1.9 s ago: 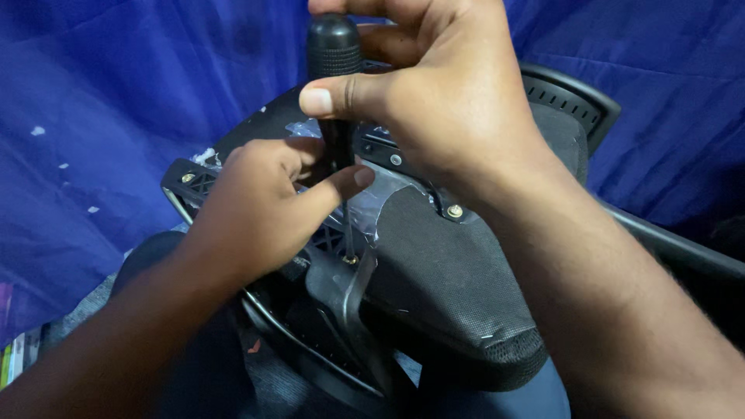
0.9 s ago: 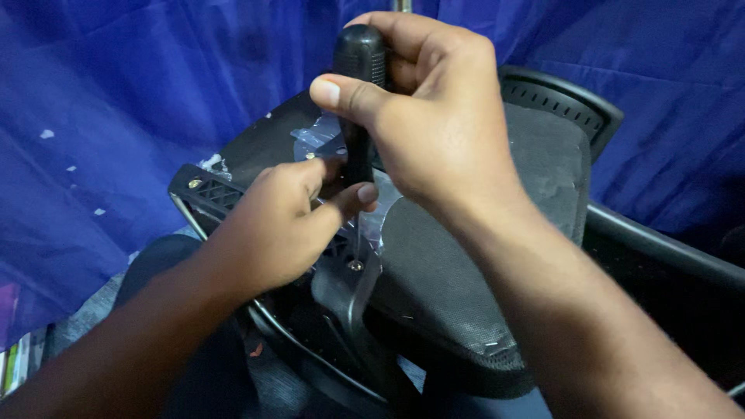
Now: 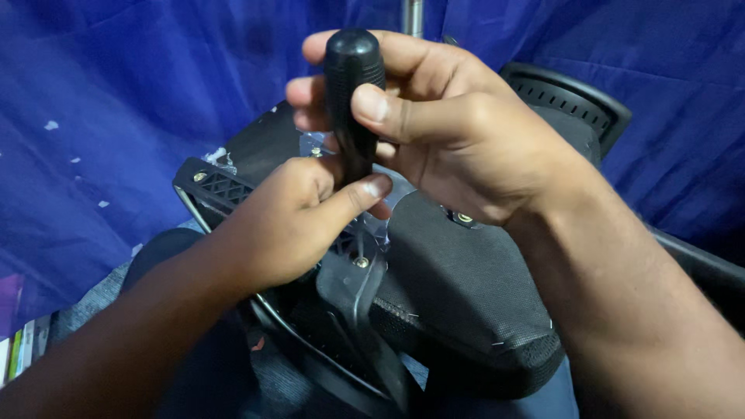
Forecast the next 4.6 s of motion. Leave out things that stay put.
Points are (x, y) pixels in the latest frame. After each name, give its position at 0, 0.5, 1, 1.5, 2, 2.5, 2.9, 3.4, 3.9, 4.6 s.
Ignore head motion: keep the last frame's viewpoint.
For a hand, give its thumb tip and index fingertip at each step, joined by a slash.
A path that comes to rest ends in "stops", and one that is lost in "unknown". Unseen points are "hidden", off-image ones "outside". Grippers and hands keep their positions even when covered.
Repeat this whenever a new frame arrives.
black-handled screwdriver: (356, 149) (370, 146) (648, 286) (628, 315) (649, 204) (617, 150) (632, 100) (560, 253) (555, 233) (507, 148)
black office chair with armrests and tilt mechanism: (426, 219) (426, 219) (419, 229) (464, 247) (430, 198) (372, 124) (386, 127) (388, 197) (425, 213) (425, 213)
left hand: (382, 185)/(390, 200) (354, 198)/(329, 174) (386, 371)/(307, 248) (350, 361)/(287, 238) (228, 251)/(215, 140) (172, 136)/(184, 58) (164, 136)/(166, 89) (175, 141)/(178, 114) (195, 156)/(200, 139) (407, 233)/(415, 216)
right hand: (350, 97)/(317, 50) (391, 63)/(378, 44) (585, 205)/(619, 200) (560, 247)/(573, 234) (580, 177)/(636, 154) (550, 83)/(580, 87) (565, 92)/(601, 69) (520, 251)/(537, 236) (507, 189)/(507, 168) (518, 108)/(542, 79)

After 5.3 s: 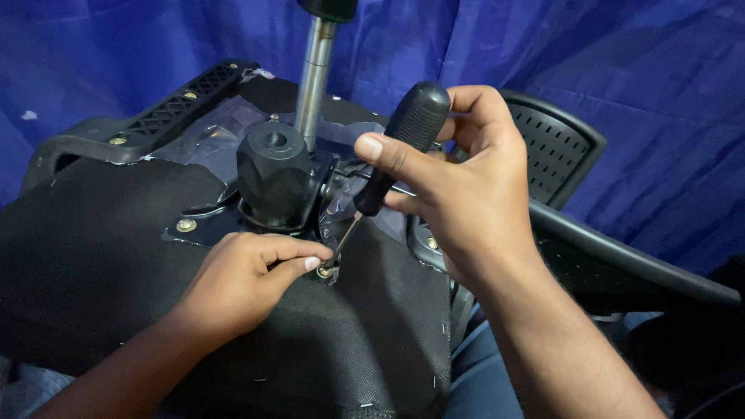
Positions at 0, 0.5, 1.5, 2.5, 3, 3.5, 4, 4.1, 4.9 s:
black-handled screwdriver: (384, 177) (373, 174) (346, 174) (353, 169) (349, 169) (349, 172) (340, 168) (336, 168) (348, 173)
left hand: (317, 261)/(328, 247) (313, 250)/(322, 234) (350, 190)/(340, 174) (371, 194)/(356, 179) (362, 197)/(356, 182) (358, 207)/(346, 194) (360, 202)/(354, 178) (356, 202)/(351, 184) (356, 213)/(346, 203)
right hand: (372, 142)/(420, 113) (390, 127)/(394, 71) (347, 137)/(363, 71) (352, 118)/(369, 64) (346, 123)/(363, 64) (344, 131)/(374, 78) (338, 117)/(372, 68) (322, 118)/(339, 72) (340, 116)/(369, 73)

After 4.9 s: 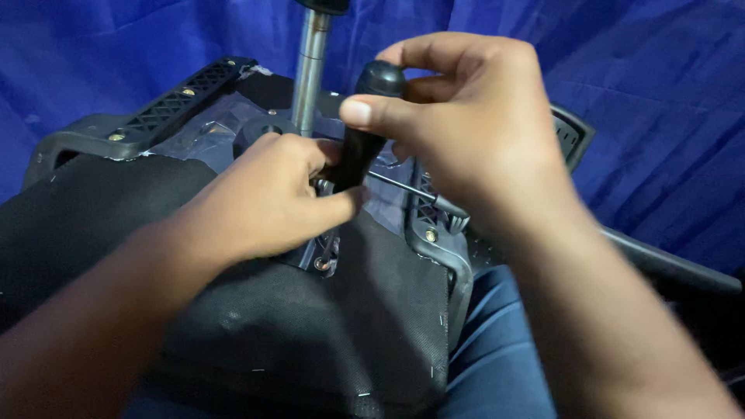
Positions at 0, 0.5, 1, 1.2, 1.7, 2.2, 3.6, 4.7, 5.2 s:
black-handled screwdriver: (354, 163) (365, 166) (360, 162) (357, 161) (355, 166) (351, 166) (178, 61) (169, 56) (151, 55)
left hand: (361, 204)/(351, 195) (371, 197)/(364, 177) (372, 200)/(368, 190) (375, 194)/(368, 192) (373, 206)/(369, 199) (370, 202)/(372, 192) (195, 97)/(211, 88) (197, 86)/(194, 87) (172, 90)/(188, 107)
right hand: (346, 104)/(375, 60) (358, 112)/(407, 85) (363, 113)/(402, 76) (353, 106)/(355, 53) (363, 130)/(351, 62) (349, 118)/(349, 47) outside outside outside

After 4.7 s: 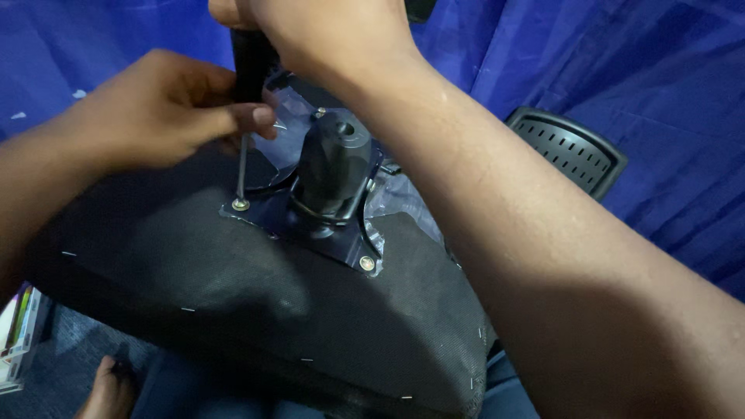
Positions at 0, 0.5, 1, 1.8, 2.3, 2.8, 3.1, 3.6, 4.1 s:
black-handled screwdriver: (248, 86) (235, 85) (236, 83) (259, 97) (256, 93) (247, 90) (254, 86) (261, 90) (267, 94)
left hand: (265, 112)/(263, 112) (245, 113)/(256, 128) (261, 105)/(255, 111) (264, 113)/(260, 119) (264, 113)/(272, 112) (264, 114)/(276, 111) (267, 116)/(258, 113) (256, 115)/(271, 111) (268, 119)/(282, 118)
right hand: (232, 11)/(250, 5) (231, 2)/(227, 11) (216, 20)/(236, 19) (236, 4)/(246, 5) (231, 9)/(242, 20) outside/(235, 1) (230, 2)/(253, 8) (224, 4)/(255, 7) (254, 12)/(264, 20)

